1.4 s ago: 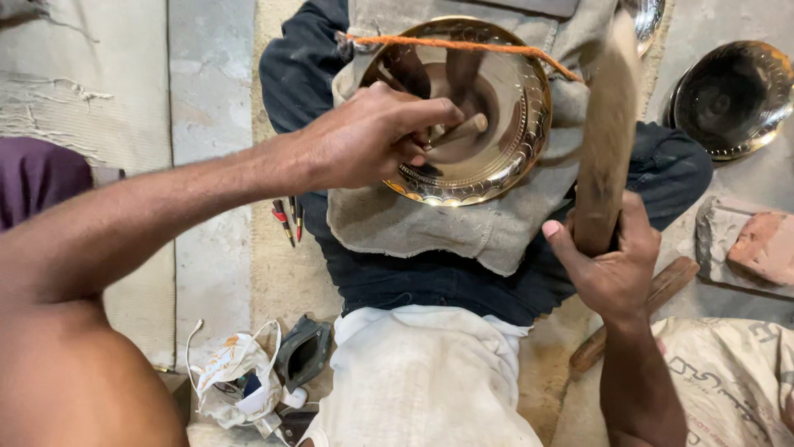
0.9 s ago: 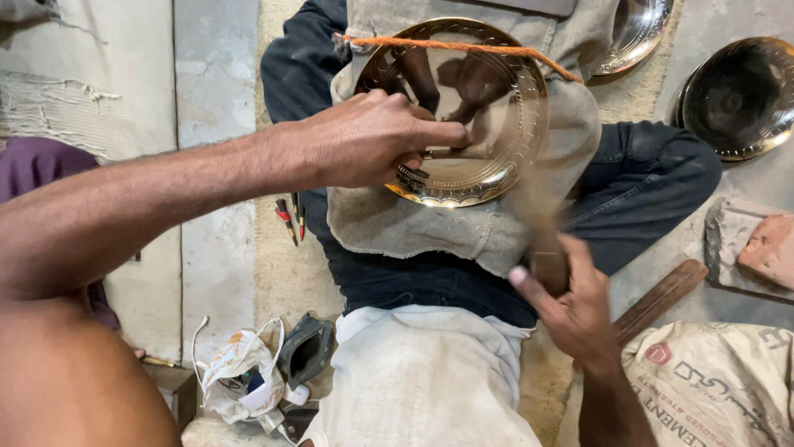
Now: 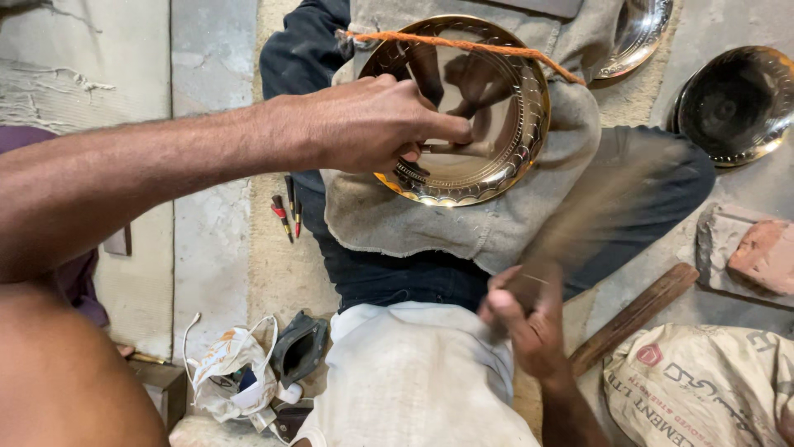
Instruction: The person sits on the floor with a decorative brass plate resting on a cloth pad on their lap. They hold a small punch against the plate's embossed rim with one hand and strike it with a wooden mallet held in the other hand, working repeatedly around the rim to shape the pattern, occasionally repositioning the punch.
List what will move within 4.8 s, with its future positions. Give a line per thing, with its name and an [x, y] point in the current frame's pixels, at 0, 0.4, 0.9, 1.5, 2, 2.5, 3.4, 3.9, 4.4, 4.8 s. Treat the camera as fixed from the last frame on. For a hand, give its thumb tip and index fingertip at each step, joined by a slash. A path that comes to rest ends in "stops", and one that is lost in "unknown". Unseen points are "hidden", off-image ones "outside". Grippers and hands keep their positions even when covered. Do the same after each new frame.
wooden mallet stick: [573, 230] [506, 234] [565, 242] [572, 254] [500, 239] [546, 261] [477, 247] [533, 248] [478, 252] [478, 237]
small metal punch: [452, 149] [447, 148] [447, 146] [446, 146] [443, 143] [445, 141] [444, 141] [451, 139] [451, 136] [450, 132]
left hand: [418, 152]/[470, 133] [416, 150]/[469, 131] [412, 146]/[463, 131] [411, 146]/[458, 134] [411, 137]/[455, 131] [410, 136]/[461, 131] [413, 130]/[446, 132] [409, 127]/[456, 129] [412, 116]/[464, 123] [411, 110]/[465, 117]
right hand: [504, 299]/[518, 279] [491, 296]/[505, 278] [482, 293]/[492, 278] [482, 293]/[487, 279] [470, 293]/[475, 280] [464, 294]/[470, 277] [453, 293]/[462, 282] stops

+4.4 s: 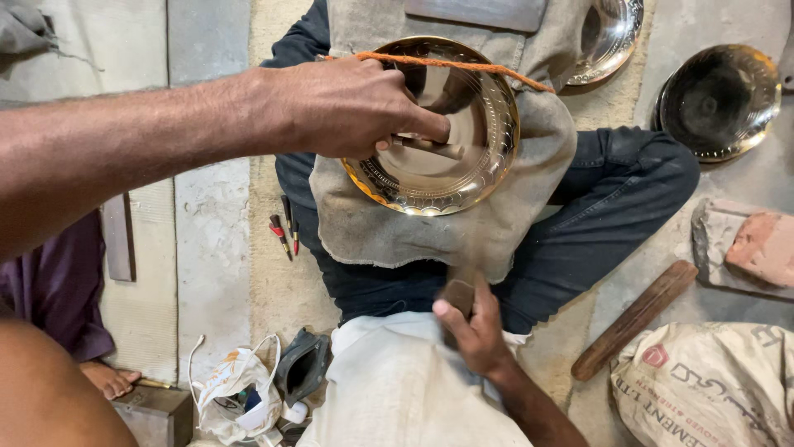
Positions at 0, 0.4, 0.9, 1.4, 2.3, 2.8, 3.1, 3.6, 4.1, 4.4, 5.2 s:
wooden mallet stick: [466, 258] [466, 243] [526, 243] [499, 248] [573, 116] [661, 10] [596, 44] [596, 142] [615, 171] [565, 144] [542, 163]
small metal punch: [428, 147] [427, 143] [430, 136] [432, 133] [424, 84] [394, 92] [418, 90] [448, 152] [451, 153] [447, 152] [433, 155]
left hand: [389, 131]/[440, 134] [388, 124]/[441, 128] [385, 113]/[445, 120] [391, 113]/[448, 121] [378, 100]/[433, 74] [368, 137]/[390, 84] [389, 131]/[416, 71] [419, 172]/[449, 134] [421, 173]/[447, 139] [420, 173]/[444, 140] [409, 169]/[443, 138]
right hand: [442, 302]/[450, 287] [444, 300]/[448, 286] [448, 294]/[454, 272] [442, 293]/[445, 285] [492, 216]/[532, 199] [540, 114]/[609, 82] [520, 124]/[579, 83] [567, 220]/[596, 196] [593, 214]/[603, 185] [590, 216]/[598, 181] [577, 215]/[589, 179]

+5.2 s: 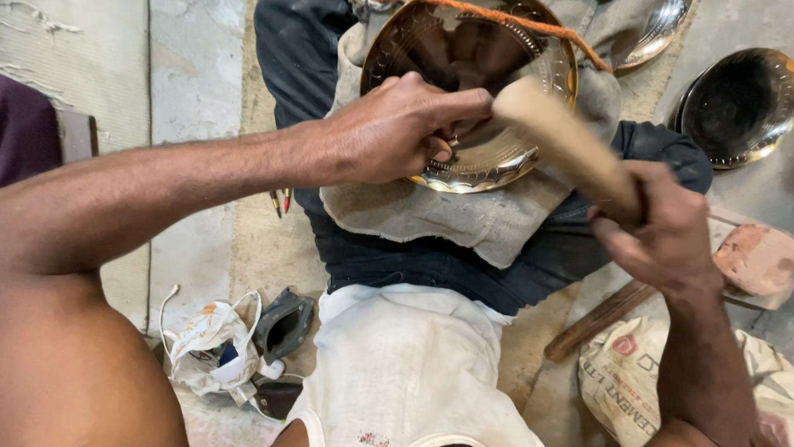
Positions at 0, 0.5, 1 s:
wooden mallet stick: [571, 151] [672, 136] [561, 161]
right hand: [596, 210]/[617, 175] [584, 214]/[616, 173] [575, 221]/[601, 189]

